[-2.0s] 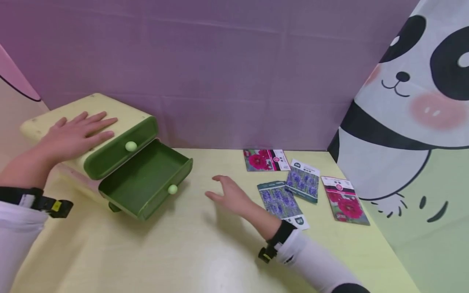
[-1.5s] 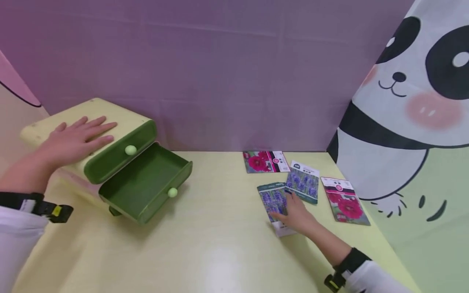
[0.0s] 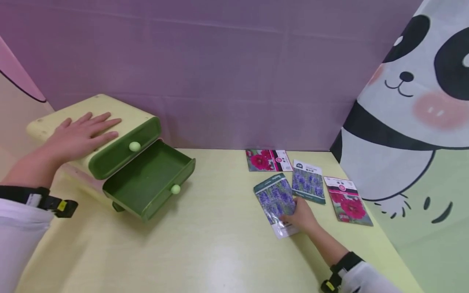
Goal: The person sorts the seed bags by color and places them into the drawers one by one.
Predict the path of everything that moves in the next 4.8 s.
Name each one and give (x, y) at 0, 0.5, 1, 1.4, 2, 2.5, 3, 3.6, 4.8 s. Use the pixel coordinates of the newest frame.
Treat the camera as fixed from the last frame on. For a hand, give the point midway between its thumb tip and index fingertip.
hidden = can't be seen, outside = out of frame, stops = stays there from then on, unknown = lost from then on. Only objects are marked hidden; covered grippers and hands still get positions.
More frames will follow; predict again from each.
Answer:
lavender seed packet: (277, 205) (278, 197) (276, 177) (258, 173) (238, 180) (231, 186) (226, 187) (197, 178) (166, 174)
right hand: (289, 209) (294, 194) (292, 179) (274, 176) (255, 180) (247, 184) (247, 186) (277, 168) (313, 182)

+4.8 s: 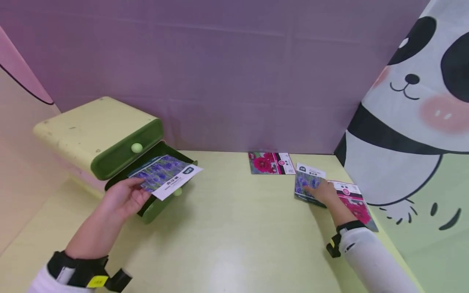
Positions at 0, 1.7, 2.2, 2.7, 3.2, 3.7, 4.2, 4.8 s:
lavender seed packet: (166, 175) (154, 174) stops
lavender seed packet: (309, 184) (305, 187) (306, 184) (313, 183) (305, 172) (271, 170) (235, 189) (225, 199)
left hand: (149, 176) (136, 172) (136, 169) (142, 169) (149, 156) (187, 159) (216, 177) (218, 188)
right hand: (316, 186) (316, 190) (323, 187) (326, 184) (317, 173) (284, 170) (251, 184) (239, 197)

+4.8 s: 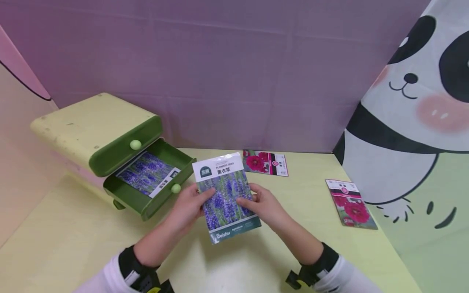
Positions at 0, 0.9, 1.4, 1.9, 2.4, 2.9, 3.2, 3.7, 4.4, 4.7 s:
lavender seed packet: (226, 197) (221, 194) (184, 170) (171, 171) (158, 168) (154, 169) (154, 170) (156, 172) (150, 172) (150, 172)
green drawer with round knob: (152, 191) (152, 191) (152, 191) (152, 191) (152, 191) (152, 191) (165, 187) (163, 187) (154, 188) hidden
left hand: (216, 186) (209, 183) (173, 161) (157, 169) (144, 165) (136, 166) (139, 166) (140, 168) (125, 111) unknown
right hand: (238, 195) (234, 190) (229, 188) (213, 189) (192, 190) (179, 189) stops

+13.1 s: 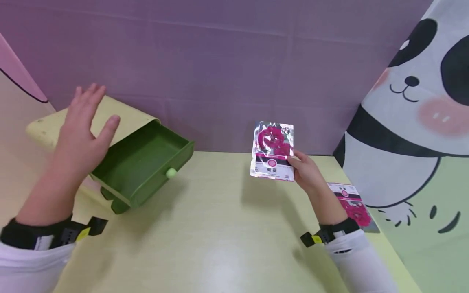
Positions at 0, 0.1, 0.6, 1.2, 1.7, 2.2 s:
pink flower seed packet: (273, 151) (268, 152) (251, 158) (236, 178) (234, 186) (222, 180)
left hand: (113, 102) (128, 106) (193, 142) (223, 172) (221, 178) (206, 170)
right hand: (288, 152) (285, 153) (269, 158) (257, 175) (255, 178) (275, 174)

